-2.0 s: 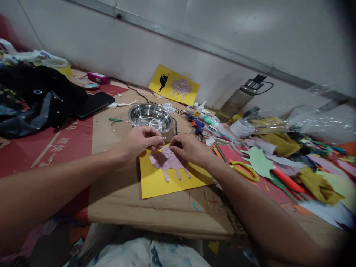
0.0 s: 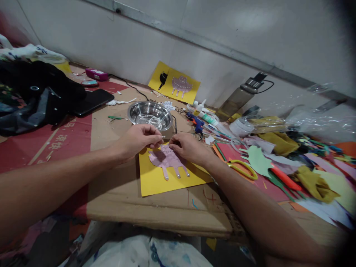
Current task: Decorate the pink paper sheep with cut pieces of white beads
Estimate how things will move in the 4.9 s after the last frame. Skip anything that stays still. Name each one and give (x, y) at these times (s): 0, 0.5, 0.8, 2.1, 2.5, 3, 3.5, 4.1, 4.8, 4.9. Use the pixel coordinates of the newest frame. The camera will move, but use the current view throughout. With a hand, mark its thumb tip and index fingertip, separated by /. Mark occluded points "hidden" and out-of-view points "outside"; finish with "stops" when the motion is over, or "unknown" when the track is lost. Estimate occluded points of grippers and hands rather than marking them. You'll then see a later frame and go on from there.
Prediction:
scissors with red and yellow handles: (231, 165) (231, 165) (231, 165) (231, 165) (229, 169) (242, 165) (241, 129) (221, 150) (233, 159) (233, 160)
strip of white beads: (164, 137) (163, 137) (163, 138) (164, 137) (168, 137) (166, 130) (186, 92) (194, 119) (196, 125) (196, 126)
left hand: (163, 138)/(161, 140) (163, 139)/(160, 140) (163, 139)/(160, 140) (165, 138)/(162, 140) (167, 138)/(164, 139) (167, 133)/(162, 135) (185, 89)/(179, 92) (195, 120)/(190, 122) (198, 127)/(192, 128) (197, 127)/(192, 128)
right hand: (171, 145)/(169, 147) (171, 146)/(170, 147) (173, 145)/(170, 147) (229, 158)/(225, 154) (234, 177)/(223, 164) (243, 174)/(239, 155) (221, 128)/(202, 125) (202, 156)/(193, 135) (205, 157)/(192, 141) (204, 156)/(191, 141)

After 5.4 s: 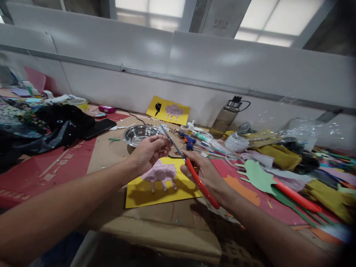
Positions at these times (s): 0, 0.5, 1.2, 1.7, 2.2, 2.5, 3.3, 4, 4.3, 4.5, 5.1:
scissors with red and yellow handles: (187, 162) (209, 169) (215, 180) stops
strip of white beads: (168, 140) (163, 136) (161, 132) (157, 130) (150, 132) (148, 132) (149, 135) stops
left hand: (170, 142)/(168, 142) (163, 135)/(161, 136) (161, 132)/(159, 133) (156, 129)/(155, 131) (151, 133)/(148, 135) (149, 134)/(146, 135) stops
right hand: (178, 167)/(175, 155) (205, 174)/(203, 159) (201, 168)/(196, 170) (195, 162)/(192, 164) (165, 163)/(161, 164) (163, 164)/(161, 165) (163, 164)/(159, 166) (161, 163)/(160, 165) (161, 163)/(160, 164) (164, 161)/(162, 162) (160, 163)/(159, 165)

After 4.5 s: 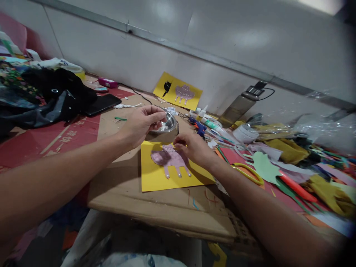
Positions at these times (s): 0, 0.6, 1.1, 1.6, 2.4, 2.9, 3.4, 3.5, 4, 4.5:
strip of white beads: (166, 114) (167, 116) (167, 117) (170, 141) (168, 148) (169, 147) (169, 147) (169, 147) (168, 147) (165, 148)
left hand: (167, 115)/(164, 118) (167, 116)/(165, 118) (168, 118)/(166, 120) (171, 141)/(172, 140) (163, 150)/(166, 152) (162, 151)/(165, 154) (162, 151)/(165, 155) (162, 151)/(165, 154) (161, 149)/(163, 150) (158, 149)/(161, 152)

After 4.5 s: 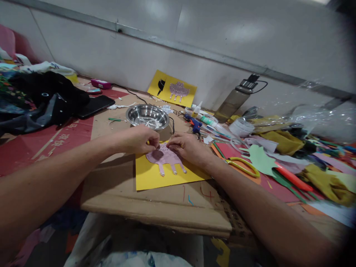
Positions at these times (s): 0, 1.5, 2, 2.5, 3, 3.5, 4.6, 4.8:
scissors with red and yellow handles: (231, 163) (231, 163) (231, 163) (229, 166) (244, 166) (206, 147) (185, 143) (184, 143)
strip of white beads: (160, 147) (166, 131) (164, 128) (163, 122) (162, 120) (164, 122) (167, 133) (167, 133)
left hand: (152, 148)/(156, 151) (167, 133)/(165, 133) (164, 130)/(163, 131) (164, 122)/(161, 123) (163, 122)/(161, 122) (165, 123)/(163, 123) (172, 132)/(170, 129) (170, 133)/(170, 129)
right hand: (170, 146)/(165, 149) (173, 139)/(171, 139) (185, 134)/(183, 132) (247, 181)/(235, 170) (246, 173)/(240, 152) (200, 153)/(194, 126) (181, 151)/(178, 135) (181, 150)/(179, 133)

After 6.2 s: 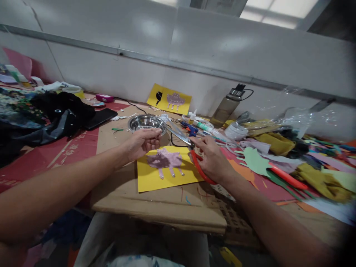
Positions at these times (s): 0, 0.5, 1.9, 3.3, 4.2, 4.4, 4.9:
scissors with red and yellow handles: (194, 150) (226, 162) (227, 165) stops
strip of white beads: (161, 131) (163, 133) (158, 128) (157, 125) (158, 128) (163, 134) (173, 142)
left hand: (162, 132)/(160, 133) (163, 134)/(161, 135) (159, 129)/(158, 130) (157, 126)/(156, 127) (159, 129)/(157, 129) (164, 135)/(163, 136) (169, 144)/(173, 140)
right hand: (191, 153)/(187, 140) (227, 170)/(220, 159) (169, 150)/(167, 152) (169, 153)/(164, 154) (180, 144)/(175, 143) (183, 143)/(179, 142) (181, 144)/(178, 143)

